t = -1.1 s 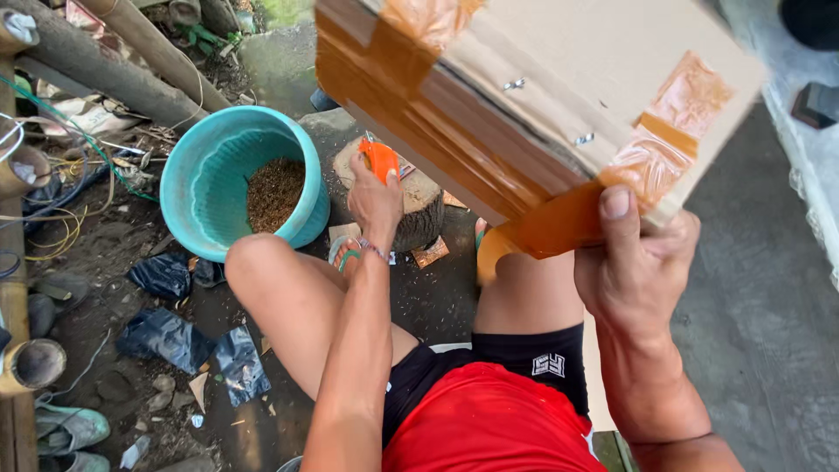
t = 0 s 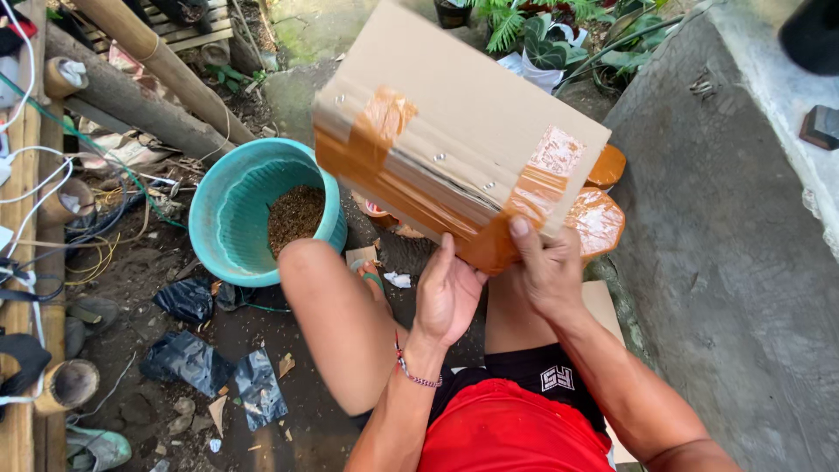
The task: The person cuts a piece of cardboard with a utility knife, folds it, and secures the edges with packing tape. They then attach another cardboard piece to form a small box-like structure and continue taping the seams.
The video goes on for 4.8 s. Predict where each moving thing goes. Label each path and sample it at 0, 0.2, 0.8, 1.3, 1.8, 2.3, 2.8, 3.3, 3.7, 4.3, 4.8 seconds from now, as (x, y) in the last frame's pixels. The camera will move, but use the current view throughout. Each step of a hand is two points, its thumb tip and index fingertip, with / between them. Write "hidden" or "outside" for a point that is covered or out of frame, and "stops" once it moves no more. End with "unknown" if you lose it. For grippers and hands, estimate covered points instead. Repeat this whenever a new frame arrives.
taped cardboard box: (459, 138) (445, 196) (451, 240) (457, 236) (464, 228) (567, 244) (575, 219) (536, 272) (506, 354) (465, 363) (465, 363)
orange tape dispenser: (375, 210) (375, 210) (375, 210) (375, 210) (375, 210) (375, 210) (394, 185) (300, 134) (236, 292) outside outside
left hand: (445, 237)/(478, 216) (332, 291)/(294, 261) (376, 308)/(383, 288) (381, 305)/(396, 284) (405, 326)/(385, 280) (579, 344)/(563, 278) (422, 195)/(381, 189) (303, 146)/(312, 139) (227, 358)/(245, 313) outside outside
right hand: (519, 223)/(506, 222) (551, 252)/(537, 248) (546, 275)/(570, 211) (525, 272)/(531, 217) (492, 291)/(509, 230) (708, 225)/(727, 179) (690, 256)/(681, 228) (631, 353)/(609, 318) (614, 404)/(595, 373) (673, 359)/(627, 308) (449, 454)/(448, 463)

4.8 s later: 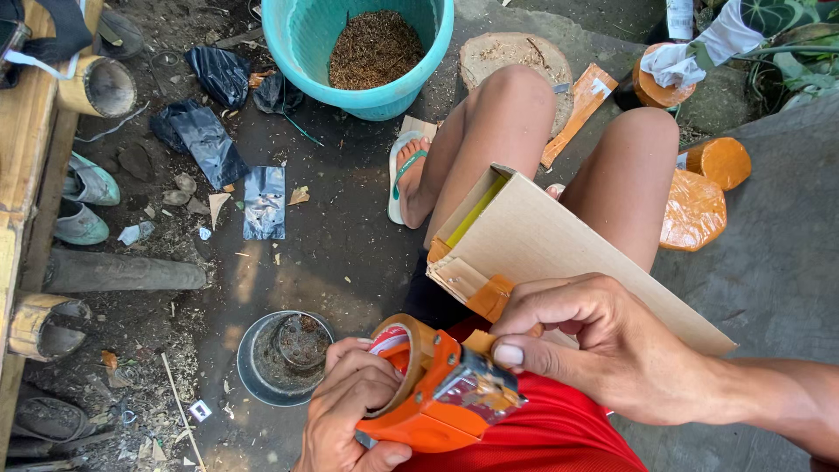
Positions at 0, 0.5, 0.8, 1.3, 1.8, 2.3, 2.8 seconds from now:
taped cardboard box: (570, 260) (570, 260) (570, 260) (590, 280) (646, 220) (647, 196) (644, 203)
orange tape dispenser: (433, 389) (403, 364) (409, 335) (425, 319) (453, 292) (458, 250) (452, 238)
left hand: (407, 447)/(394, 403) (376, 408)/(369, 388) (391, 363)/(390, 349) (406, 344)/(401, 338) (437, 317)/(428, 307) (447, 277)/(435, 268) (441, 257)/(424, 261)
right hand: (509, 356)/(499, 363) (585, 172)/(586, 174) (533, 179)/(529, 185) (571, 207)/(555, 166) (552, 284)/(550, 154) (536, 229)/(562, 98) (494, 236)/(564, 110)

